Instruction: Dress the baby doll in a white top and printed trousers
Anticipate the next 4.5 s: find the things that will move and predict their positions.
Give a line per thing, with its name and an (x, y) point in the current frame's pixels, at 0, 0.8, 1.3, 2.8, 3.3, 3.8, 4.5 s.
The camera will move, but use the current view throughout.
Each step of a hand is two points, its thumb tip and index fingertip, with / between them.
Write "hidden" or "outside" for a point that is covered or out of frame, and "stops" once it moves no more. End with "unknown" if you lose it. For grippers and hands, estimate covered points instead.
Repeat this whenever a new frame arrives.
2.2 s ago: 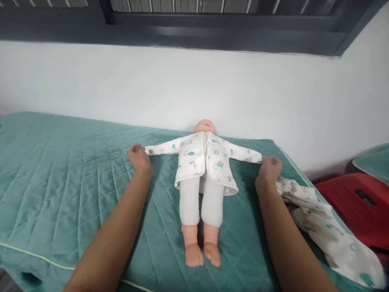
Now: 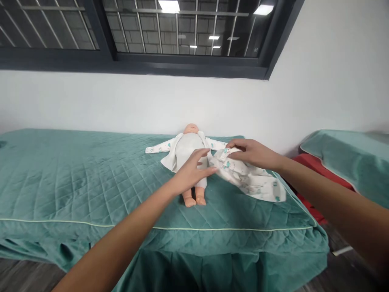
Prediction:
white printed baby trousers: (246, 176) (178, 171) (177, 203) (184, 180) (189, 194) (191, 215) (191, 198)
left hand: (215, 167)/(213, 150) (179, 151)/(179, 146) (199, 189)/(193, 190) (190, 153)/(196, 151) (195, 176)/(199, 177) (204, 193)/(204, 194) (198, 184)/(203, 177)
right hand: (228, 154)/(226, 153) (187, 117)/(202, 119) (188, 138)/(196, 138) (193, 163)/(186, 166) (203, 173)/(195, 169) (204, 193)/(202, 190) (209, 183)/(211, 182)

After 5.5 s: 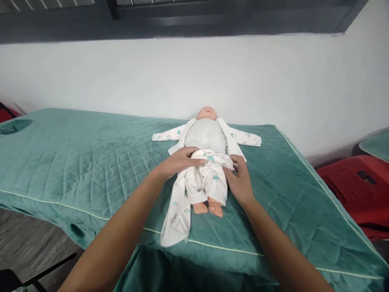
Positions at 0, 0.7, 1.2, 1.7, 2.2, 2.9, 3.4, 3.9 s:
white printed baby trousers: (198, 182) (194, 189) (188, 188) (196, 193) (199, 189) (202, 178) stops
left hand: (207, 162)/(204, 160) (191, 165)/(195, 165) (190, 150)/(189, 155) (188, 155)/(192, 159) (197, 174)/(198, 172) (194, 157)/(196, 161) (189, 156)/(194, 155) (190, 162)/(194, 163)
right hand: (224, 165)/(226, 159) (200, 153)/(210, 157) (191, 164)/(190, 162) (191, 160)/(194, 159) (197, 156)/(202, 155) (200, 158)/(195, 151) (194, 156)/(192, 153) (197, 157)/(195, 152)

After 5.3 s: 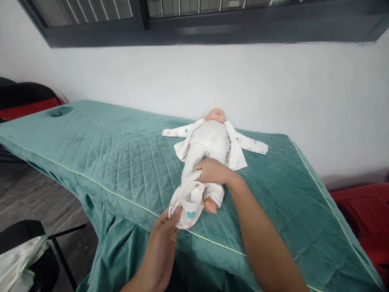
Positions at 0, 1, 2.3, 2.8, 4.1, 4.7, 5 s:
white printed baby trousers: (192, 201) (191, 187) (202, 179) (202, 179) (200, 184) (197, 185) (197, 174)
white baby top: (212, 141) (212, 141) (212, 142) (211, 143) (205, 131) stops
left hand: (181, 204)/(188, 197) (176, 175)/(177, 176) (189, 134)/(187, 135) (178, 128)/(176, 131) (195, 162)/(196, 165) (188, 168)/(190, 171) (192, 151)/(190, 154)
right hand: (196, 180)/(199, 179) (192, 186)/(197, 178) (237, 142)/(241, 143) (246, 151)/(249, 149) (200, 164)/(201, 164) (194, 175)/(205, 175) (203, 157)/(214, 164)

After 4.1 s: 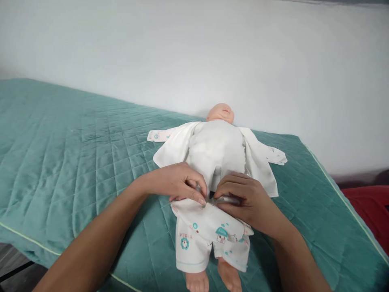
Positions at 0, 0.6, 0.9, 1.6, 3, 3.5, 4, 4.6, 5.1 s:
white printed baby trousers: (213, 230) (209, 236) (210, 220) (216, 196) (211, 199) (211, 200) (211, 198) (212, 200) (209, 197)
left hand: (207, 204)/(205, 200) (197, 217)/(199, 218) (202, 186)/(196, 188) (192, 150)/(186, 154) (189, 165)/(191, 163) (186, 170)/(189, 172) (189, 159)/(188, 161) (199, 159)/(205, 155) unknown
right hand: (214, 202)/(215, 202) (210, 235)/(226, 229) (229, 207)/(244, 215) (262, 164)/(259, 158) (234, 169)/(231, 163) (236, 168)/(230, 160) (231, 173)/(226, 158) (235, 164)/(230, 153) (237, 164)/(233, 158)

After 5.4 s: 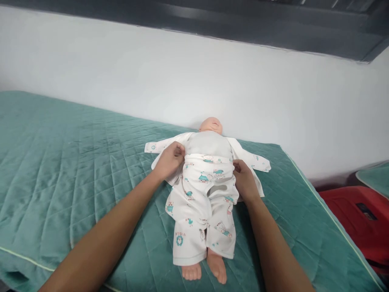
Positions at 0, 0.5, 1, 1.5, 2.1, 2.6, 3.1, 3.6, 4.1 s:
left hand: (185, 156)/(184, 152) (198, 165)/(194, 164) (197, 147)/(193, 151) (197, 143)/(191, 147) (187, 160)/(188, 158) (187, 154)/(185, 154) (183, 162)/(185, 160) (184, 151)/(179, 150) (183, 153)/(183, 154)
right hand: (229, 166)/(229, 164) (221, 167)/(225, 162) (219, 157)/(221, 161) (221, 147)/(224, 151) (229, 159)/(229, 160) (228, 167)/(228, 167) (226, 171)/(228, 170) (231, 168)/(233, 167) (228, 169)/(228, 170)

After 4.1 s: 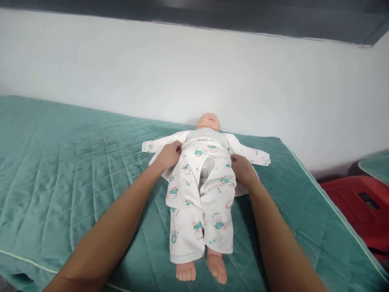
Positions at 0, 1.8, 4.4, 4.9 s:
white printed baby trousers: (202, 195) (206, 194) (206, 202) (205, 201)
left hand: (181, 150)/(181, 151) (190, 161)/(197, 155) (197, 145)/(198, 150) (194, 148)/(197, 150)
right hand: (227, 164)/(227, 165) (222, 159)/(220, 154) (218, 158)/(216, 155) (221, 159)/(219, 156)

